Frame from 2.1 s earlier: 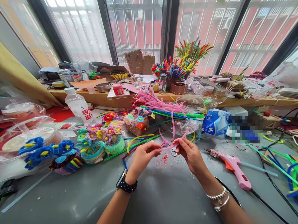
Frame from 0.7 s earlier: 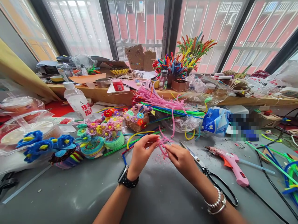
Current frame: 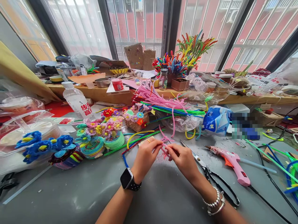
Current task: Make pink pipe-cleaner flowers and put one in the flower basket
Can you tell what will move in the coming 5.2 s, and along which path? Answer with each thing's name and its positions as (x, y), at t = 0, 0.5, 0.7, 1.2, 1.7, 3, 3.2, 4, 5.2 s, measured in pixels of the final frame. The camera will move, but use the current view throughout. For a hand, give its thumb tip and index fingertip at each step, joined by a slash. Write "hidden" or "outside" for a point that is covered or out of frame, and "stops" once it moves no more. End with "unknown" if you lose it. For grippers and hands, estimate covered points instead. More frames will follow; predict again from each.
pink pipe cleaner: (164, 149) (165, 154) (166, 160) (171, 154) (172, 146) (164, 146) (164, 153) (147, 134) (155, 139)
pink pipe cleaner: (162, 133) (162, 133) (162, 133) (162, 133) (162, 133) (162, 133) (162, 133) (161, 130) (170, 150)
left hand: (162, 145)/(164, 145) (161, 146)/(164, 145) (161, 146)/(164, 146) (162, 146)/(163, 142) (171, 154)/(171, 149) (162, 146)/(163, 146) (165, 154)/(169, 152) (153, 135)/(153, 139) (161, 141)/(163, 141)
right hand: (167, 148)/(164, 151) (167, 149)/(164, 154) (167, 149)/(165, 155) (171, 145)/(168, 150) (176, 140)/(172, 138) (170, 150)/(167, 152) (169, 154)/(167, 155) (173, 146)/(169, 142) (178, 140)/(177, 140)

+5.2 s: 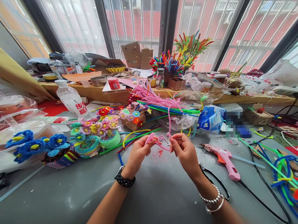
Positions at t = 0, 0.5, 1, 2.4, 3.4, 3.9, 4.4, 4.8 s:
pink pipe cleaner: (149, 138) (149, 143) (153, 144) (149, 137) (148, 139) (135, 133) stops
pink pipe cleaner: (165, 148) (162, 147) (162, 150) (158, 147) (159, 145) (148, 135) (150, 136) (151, 137)
left hand: (156, 140)/(158, 140) (160, 143)/(161, 146) (162, 144)/(162, 153) (156, 138)/(161, 145) (156, 140)/(155, 149) (143, 131)/(142, 138) (143, 132)/(144, 138) (144, 132)/(144, 139)
right hand: (172, 139)/(171, 139) (165, 146)/(165, 150) (164, 147)/(164, 152) (163, 151)/(160, 139) (164, 149)/(160, 149) (174, 155)/(162, 145) (174, 159)/(158, 149) (174, 159)/(157, 150)

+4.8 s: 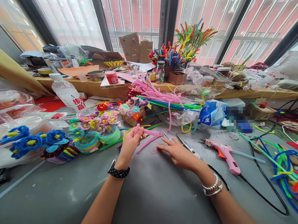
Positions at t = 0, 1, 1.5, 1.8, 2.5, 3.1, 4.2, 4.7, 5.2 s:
right hand: (174, 154)/(158, 145) (164, 162)/(155, 148) (161, 163)/(154, 150) (163, 155)/(158, 143) (179, 143)/(172, 137) (226, 117)/(224, 112) (220, 113)/(220, 112) (223, 116)/(220, 114) (220, 114)/(220, 113)

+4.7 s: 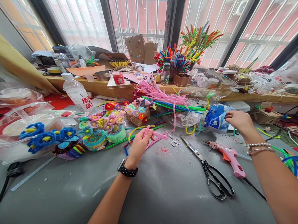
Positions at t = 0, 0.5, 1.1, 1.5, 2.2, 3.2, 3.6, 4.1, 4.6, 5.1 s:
blue plastic tissue pack: (218, 118) (217, 118) (218, 119) (219, 126) stops
right hand: (227, 119)/(225, 117) (225, 117)/(225, 116) (229, 115)/(229, 112) (196, 150)/(188, 142) (183, 166)/(175, 155) (170, 163)/(157, 150) (161, 163)/(156, 152) (173, 155)/(162, 146) (182, 167)/(168, 152) (179, 164)/(166, 148)

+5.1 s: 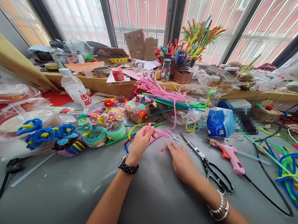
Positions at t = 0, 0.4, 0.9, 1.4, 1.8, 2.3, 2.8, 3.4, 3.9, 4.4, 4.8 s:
right hand: (178, 161)/(166, 146) (176, 159)/(162, 146) (177, 163)/(163, 149) (165, 164)/(158, 151) (156, 170)/(157, 151) (160, 165)/(158, 151) (167, 156)/(163, 144) (190, 140)/(181, 136) (251, 128)/(247, 122) (232, 122)/(229, 120) (229, 121)/(229, 119)

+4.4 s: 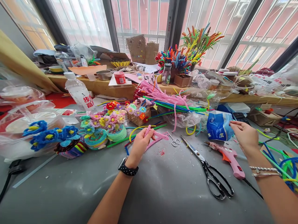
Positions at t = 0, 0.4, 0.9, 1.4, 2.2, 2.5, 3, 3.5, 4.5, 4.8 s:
right hand: (231, 125)/(229, 123) (229, 124)/(229, 123) (230, 126)/(227, 121) (230, 126)/(229, 122) (235, 123)/(232, 118) (192, 149)/(185, 141) (169, 163)/(162, 153) (168, 169)/(160, 154) (166, 164)/(159, 153) (182, 144)/(169, 143)

